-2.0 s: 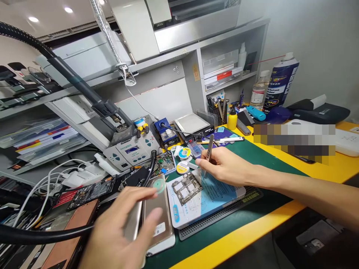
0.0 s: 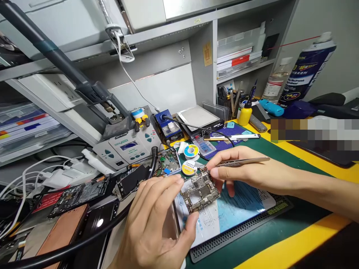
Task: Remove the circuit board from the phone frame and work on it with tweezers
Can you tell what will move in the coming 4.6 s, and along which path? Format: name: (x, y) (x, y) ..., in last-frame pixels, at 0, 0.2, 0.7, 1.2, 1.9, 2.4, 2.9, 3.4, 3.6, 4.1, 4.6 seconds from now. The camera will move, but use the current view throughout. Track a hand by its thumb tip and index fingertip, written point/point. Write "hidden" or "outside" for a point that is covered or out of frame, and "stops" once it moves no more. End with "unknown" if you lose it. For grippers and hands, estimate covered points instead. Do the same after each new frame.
small phone circuit board: (200, 191) (202, 191) (202, 198) (202, 201) (195, 198) stops
metal tweezers: (237, 163) (238, 162) (241, 166) (241, 168) (266, 169) (246, 168) (241, 170) (248, 177) stops
left hand: (185, 207)/(185, 182) (187, 210)/(186, 184) (197, 210)/(190, 177) (195, 213)/(187, 179) (190, 208)/(185, 178) (189, 209)/(183, 180) (189, 208)/(188, 180) (189, 209)/(189, 181) (189, 211)/(190, 179) (189, 206)/(192, 180) (188, 210)/(193, 183)
right hand: (208, 176)/(207, 175) (211, 181)/(211, 177) (212, 187)/(212, 182) (209, 182)/(212, 183) (223, 158)/(215, 152) (216, 181)/(220, 179) (213, 185)/(219, 185) (215, 194)/(220, 195) (212, 194)/(219, 195) (213, 195)/(218, 194) (214, 191)/(220, 195)

